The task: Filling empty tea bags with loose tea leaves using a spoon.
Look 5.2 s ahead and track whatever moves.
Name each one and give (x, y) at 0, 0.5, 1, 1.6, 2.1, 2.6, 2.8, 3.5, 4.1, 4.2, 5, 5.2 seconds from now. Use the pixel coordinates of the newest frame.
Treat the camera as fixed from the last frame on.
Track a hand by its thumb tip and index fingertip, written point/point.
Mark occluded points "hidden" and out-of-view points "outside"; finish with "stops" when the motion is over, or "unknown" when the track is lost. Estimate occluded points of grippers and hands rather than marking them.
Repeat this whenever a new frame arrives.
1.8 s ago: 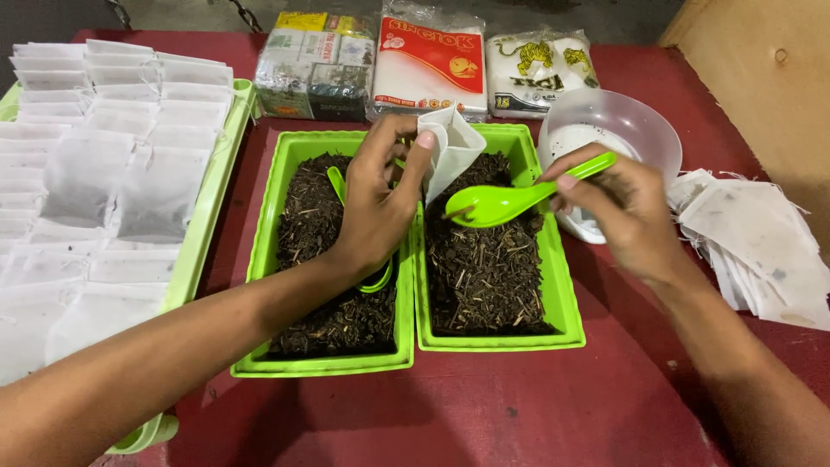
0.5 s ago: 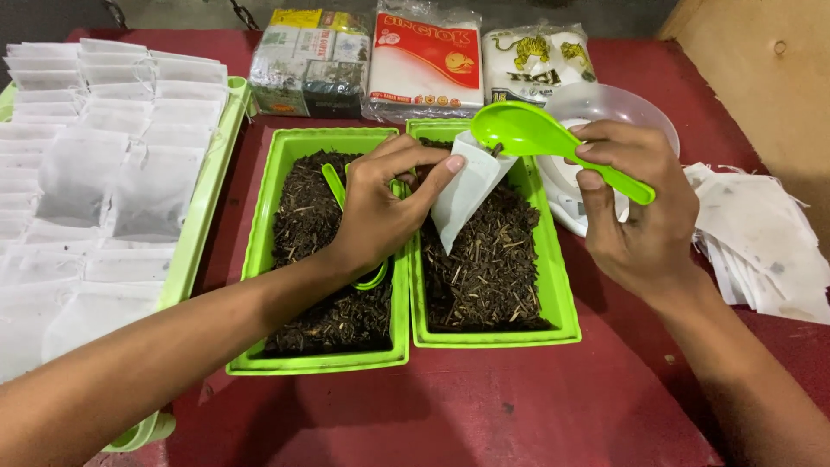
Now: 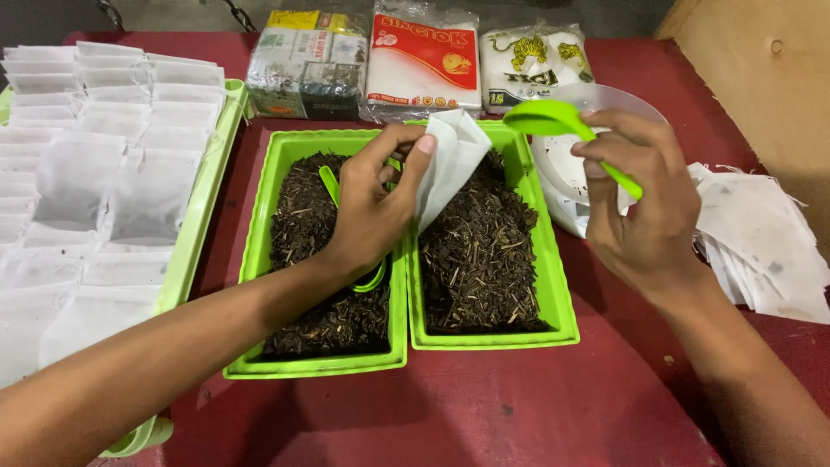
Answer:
white drawstring tea bag: (450, 158) (447, 161) (460, 169) (468, 170) (472, 171) (459, 179) (462, 177) (452, 169) (456, 172) (458, 172) (468, 174) (468, 174)
green plastic spoon: (576, 132) (559, 191) (541, 195) (557, 173) (599, 137) (581, 95) (558, 100) (535, 149) (534, 184) (539, 183) (587, 150) (607, 114)
left hand: (428, 147)/(441, 139) (422, 148)/(430, 148) (438, 155)/(441, 150) (449, 164)/(452, 153) (453, 168)/(453, 152) (446, 164)/(446, 156) (444, 165)/(445, 156) (430, 152)/(438, 144) (427, 152)/(439, 143) (431, 152)/(442, 143) (447, 163)/(450, 146) (450, 165)/(452, 146)
right hand: (600, 152)/(590, 147) (579, 182)/(570, 171) (559, 174)/(547, 166) (590, 144)/(578, 135) (633, 117)/(632, 110) (613, 55)/(612, 52) (582, 76)/(574, 65) (548, 150)/(548, 139) (558, 173)/(544, 165) (561, 171)/(550, 165) (623, 131)/(620, 131) (647, 87)/(653, 78)

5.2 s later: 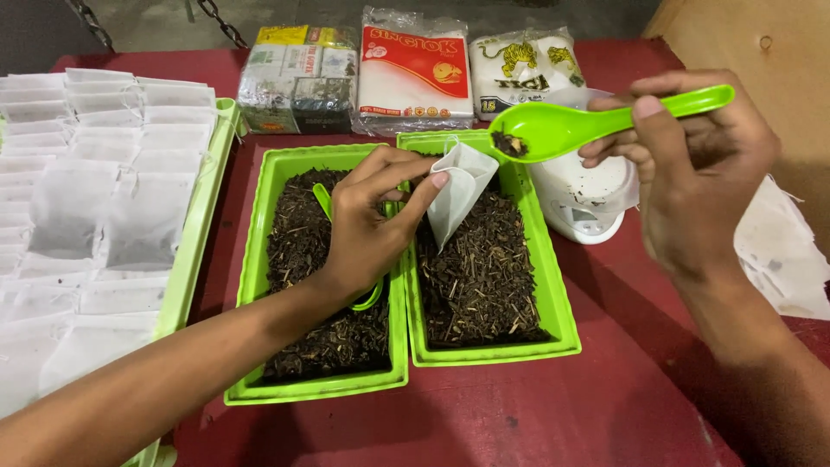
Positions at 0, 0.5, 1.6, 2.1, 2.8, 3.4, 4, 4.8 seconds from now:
white drawstring tea bag: (460, 188) (450, 192) (435, 177) (452, 185) (450, 186) (433, 178) (454, 133) (471, 135)
green plastic spoon: (597, 125) (515, 143) (532, 202) (588, 134) (517, 111) (511, 215) (504, 235) (504, 235)
left hand: (442, 181)/(443, 162) (434, 175)/(438, 152) (407, 156)/(419, 161) (432, 171)/(438, 156) (431, 169)/(432, 152) (404, 160)/(419, 160) (398, 158)/(420, 135) (427, 172)/(432, 169)
right hand: (634, 98)/(640, 88) (533, 153)/(535, 159) (542, 179)/(532, 175) (613, 104)/(605, 90) (532, 116)/(526, 93) (515, 174)/(509, 154) (483, 162)/(482, 160) (493, 177)/(484, 169)

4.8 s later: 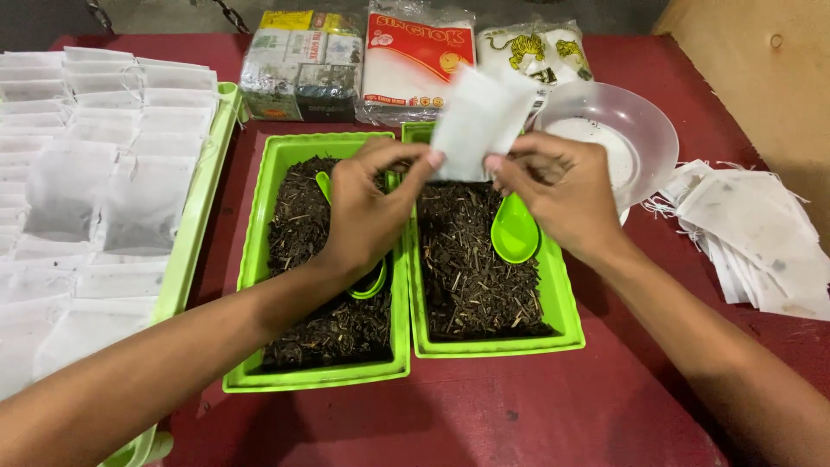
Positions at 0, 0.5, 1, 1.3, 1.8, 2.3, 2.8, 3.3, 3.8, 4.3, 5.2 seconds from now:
white drawstring tea bag: (480, 125) (495, 132) (517, 152) (515, 154) (513, 154) (501, 140) (497, 137) (500, 155) (496, 152) stops
left hand: (434, 161)/(439, 158) (443, 168)/(445, 162) (460, 197)/(464, 184) (466, 198)/(465, 189) (475, 203)/(472, 198) (459, 184)/(461, 178) (470, 188)/(464, 175) (465, 182)/(460, 176) (463, 181)/(459, 176) (464, 184)/(459, 179) (464, 184)/(459, 182)
right hand: (500, 169)/(491, 160) (527, 164)/(520, 161) (502, 180)/(500, 171) (509, 171)/(500, 158) (508, 179)/(498, 172) (511, 172)/(507, 171) (513, 177)/(510, 165) (509, 182)/(505, 162) (507, 183)/(503, 167) (500, 182)/(502, 179) (501, 187)/(498, 179)

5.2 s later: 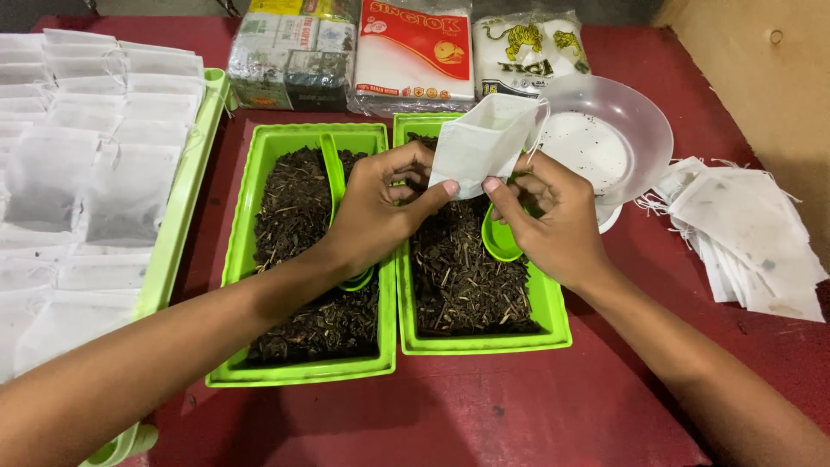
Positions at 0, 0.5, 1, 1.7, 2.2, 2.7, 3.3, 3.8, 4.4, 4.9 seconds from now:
white drawstring tea bag: (484, 145) (495, 130) (494, 144) (502, 159) (498, 173) (492, 198) (490, 164) (460, 172) (457, 170) (458, 161)
left hand: (455, 180)/(450, 178) (461, 188)/(466, 166) (453, 182)/(452, 162) (444, 176)/(439, 158) (451, 182)/(451, 161) (459, 199)/(463, 166) (456, 186)/(427, 164) (445, 172)/(451, 160) (431, 161)/(441, 156) (434, 156)/(440, 145)
right hand: (494, 183)/(490, 175) (506, 176)/(503, 166) (501, 185)/(498, 166) (507, 177)/(503, 163) (503, 184)/(496, 158) (494, 197)/(499, 157) (511, 184)/(515, 179) (501, 193)/(500, 163) (507, 173)/(511, 150) (501, 187)/(497, 168)

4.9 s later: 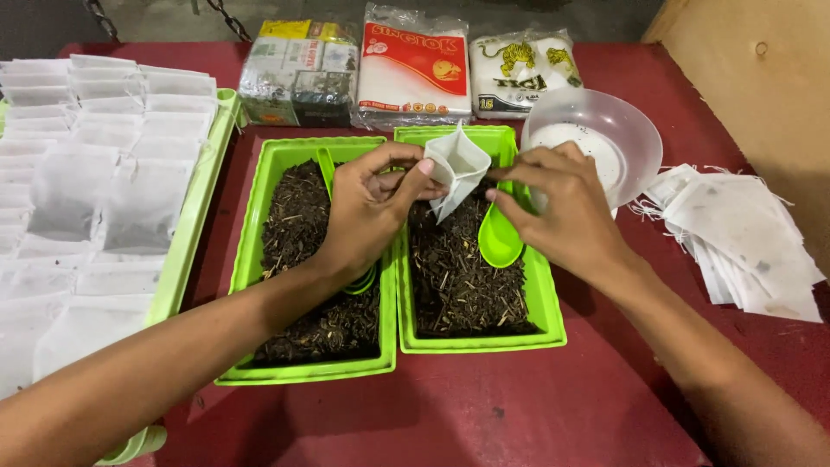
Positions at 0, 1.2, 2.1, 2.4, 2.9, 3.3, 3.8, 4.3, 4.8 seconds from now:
white drawstring tea bag: (455, 169) (448, 176) (459, 177) (461, 183) (457, 190) (455, 180) stops
green plastic spoon: (501, 224) (516, 191) (579, 125) (583, 135) (557, 157) (565, 159) (523, 213) (513, 196) (504, 197)
left hand: (432, 164)/(438, 154) (431, 166)/(434, 158) (442, 176)/(443, 159) (443, 179)/(447, 161) (444, 178)/(450, 163) (433, 170)/(438, 159) stops
right hand: (498, 194)/(493, 176) (517, 175)/(519, 146) (601, 108)/(626, 102) (609, 127)/(647, 126) (564, 171)/(588, 171) (570, 173)/(599, 176) (517, 188)/(518, 187) (512, 182)/(508, 157) (513, 178)/(507, 160)

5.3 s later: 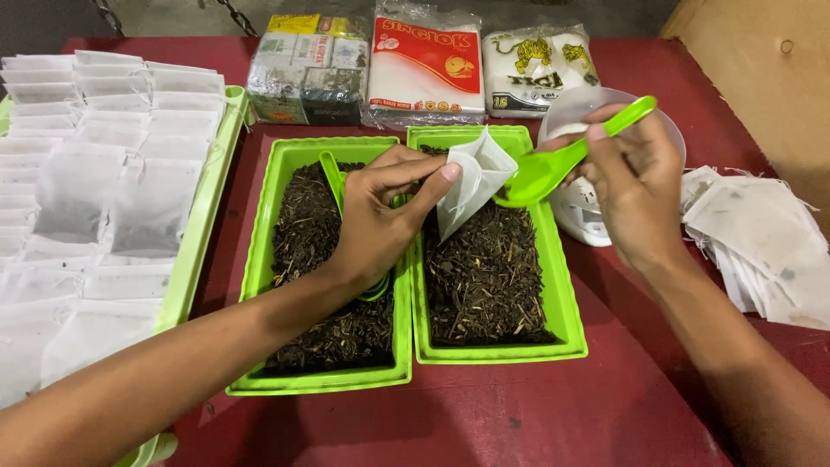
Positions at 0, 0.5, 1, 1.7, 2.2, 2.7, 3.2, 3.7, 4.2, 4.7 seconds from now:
white drawstring tea bag: (473, 179) (478, 188) (474, 196) (468, 171) (457, 178) (465, 199) (517, 120) (511, 116) (476, 128) (475, 141)
green plastic spoon: (571, 156) (619, 133) (563, 168) (531, 174) (530, 161) (517, 133) stops
left hand: (454, 176)/(455, 155) (463, 186)/(467, 165) (462, 185)/(465, 166) (441, 163)/(452, 154) (432, 161)/(450, 149) (447, 184)/(461, 162) (458, 186)/(466, 180) (449, 173)/(452, 176) (467, 191)/(467, 169) (472, 201)/(471, 179)
right hand: (588, 127)/(587, 120) (654, 119)/(672, 123) (568, 192)/(591, 209) (539, 166)/(528, 145) (541, 164)/(577, 87) (491, 225)/(488, 217) (526, 183)/(536, 172) (528, 178)/(527, 170) (520, 191)/(533, 161) (497, 206)/(502, 196)

